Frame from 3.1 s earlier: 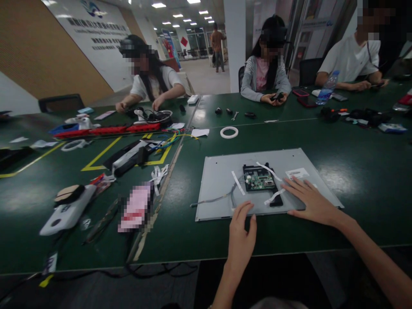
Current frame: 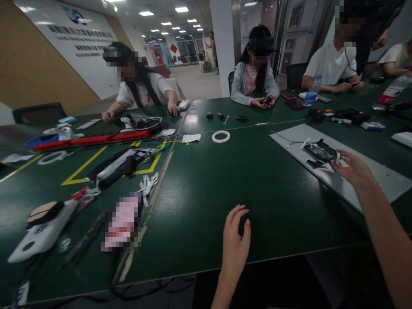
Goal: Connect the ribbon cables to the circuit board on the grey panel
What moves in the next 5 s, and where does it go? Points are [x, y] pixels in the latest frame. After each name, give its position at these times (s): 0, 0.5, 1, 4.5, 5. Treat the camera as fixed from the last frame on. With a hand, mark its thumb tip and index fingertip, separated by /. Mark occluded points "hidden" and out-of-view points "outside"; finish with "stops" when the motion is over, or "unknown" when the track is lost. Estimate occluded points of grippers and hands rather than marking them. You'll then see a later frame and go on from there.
left hand: [246, 221]/[249, 211] [246, 221]/[251, 213] [247, 222]/[252, 214] [250, 234]/[256, 226] [251, 234]/[257, 227]

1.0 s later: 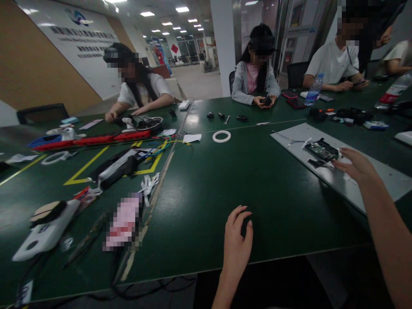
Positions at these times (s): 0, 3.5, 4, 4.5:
green circuit board in black frame with cables: [323, 151] hidden hidden [320, 139]
left hand: [248, 222]/[253, 214] [251, 233]/[257, 226] stops

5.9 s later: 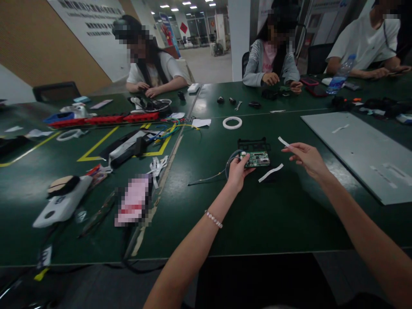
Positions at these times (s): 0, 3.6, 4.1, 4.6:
grey flat panel: [364, 150] [364, 150] [364, 150] [351, 150]
white tape strip: [340, 129] [226, 169] [235, 174] [231, 172]
white tape strip: [287, 145] [236, 177] [235, 178] [232, 178]
white tape strip: [270, 173] [275, 165] [269, 169] [267, 166]
right hand: [288, 149]/[286, 148] [234, 168]/[232, 145] unknown

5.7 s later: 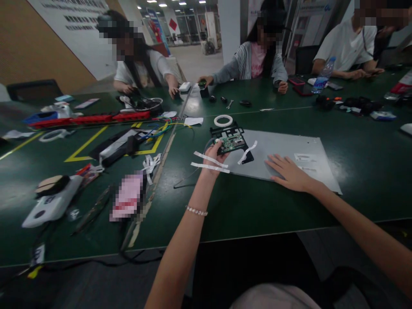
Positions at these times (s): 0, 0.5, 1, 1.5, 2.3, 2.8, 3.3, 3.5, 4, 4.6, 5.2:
grey flat panel: [278, 159] [265, 163] stops
green circuit board in black frame with cables: [230, 140] [251, 153] [257, 154] [256, 156] [258, 158] stops
white tape strip: [210, 160] [235, 168] [240, 163] [234, 169] [226, 170] [227, 173] stops
white tape strip: [210, 167] [231, 174] [234, 164] [229, 169] [240, 184] stops
white tape strip: [247, 152] [266, 169] [271, 169] stops
left hand: [223, 141]/[221, 141] [245, 152]/[244, 154] [251, 150]/[246, 155] [249, 159]/[246, 145] [250, 169]/[250, 149] [251, 169]/[251, 150] [251, 169]/[251, 151] [251, 169]/[250, 151] [252, 169]/[253, 156] stops
right hand: [273, 179]/[266, 162] [282, 153]/[277, 151] [273, 152]/[271, 147] [282, 155]/[277, 148] [282, 157]/[274, 151] [285, 155]/[276, 154] [279, 166]/[278, 166] [282, 166]/[281, 166] [283, 166]/[281, 165] [285, 167]/[285, 161] [262, 185]/[265, 171]

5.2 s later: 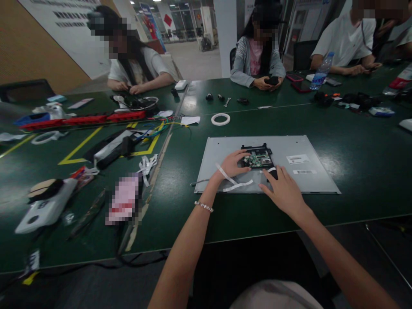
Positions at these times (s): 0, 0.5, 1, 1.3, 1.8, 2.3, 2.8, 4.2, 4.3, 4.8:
white tape strip: [227, 175] [226, 175] [226, 177] [225, 176] [242, 161] [242, 160] [244, 160] [245, 161] [245, 157] [247, 153]
white tape strip: [238, 185] [238, 185] [241, 187] [275, 159] [269, 152] stops
left hand: [250, 169]/[251, 155] [249, 169]/[251, 155] [249, 169]/[250, 155] [249, 163]/[249, 150] [259, 144]/[262, 141] [257, 145]/[263, 140] [259, 148]/[263, 145] [260, 147]/[263, 140] [260, 143]/[263, 136] [254, 132]/[255, 126]
right hand: [261, 185]/[264, 171] [252, 187]/[248, 177] [244, 192]/[245, 192] [277, 164]/[274, 167] [267, 148]/[266, 142] [270, 148]/[269, 139] [272, 151]/[270, 142] [275, 147]/[271, 141] [271, 147]/[266, 143] [254, 161]/[254, 155]

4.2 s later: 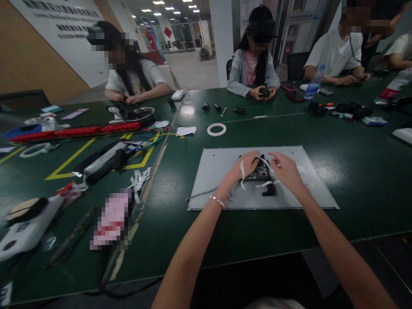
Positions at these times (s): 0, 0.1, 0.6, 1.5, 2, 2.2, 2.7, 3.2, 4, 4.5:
white tape strip: [243, 174] [242, 171] [244, 169] [230, 172] [225, 172] [226, 174] [229, 176] [230, 177] [232, 185] [232, 188]
left hand: [257, 160]/[261, 153] [258, 156]/[261, 149] [251, 146]/[252, 140] [227, 179]/[230, 171] [219, 171]/[226, 166] [220, 171]/[227, 166] [230, 178]/[231, 164] [236, 184]/[232, 165] [242, 196]/[231, 172] [243, 197]/[231, 174]
right hand: [273, 162]/[268, 155] [268, 162]/[263, 157] [251, 178]/[251, 170] [236, 174]/[233, 170] [229, 177]/[223, 173] [230, 181]/[225, 180] [234, 184]/[231, 183] [287, 188]/[288, 176] [296, 187]/[297, 173] [296, 187]/[297, 173]

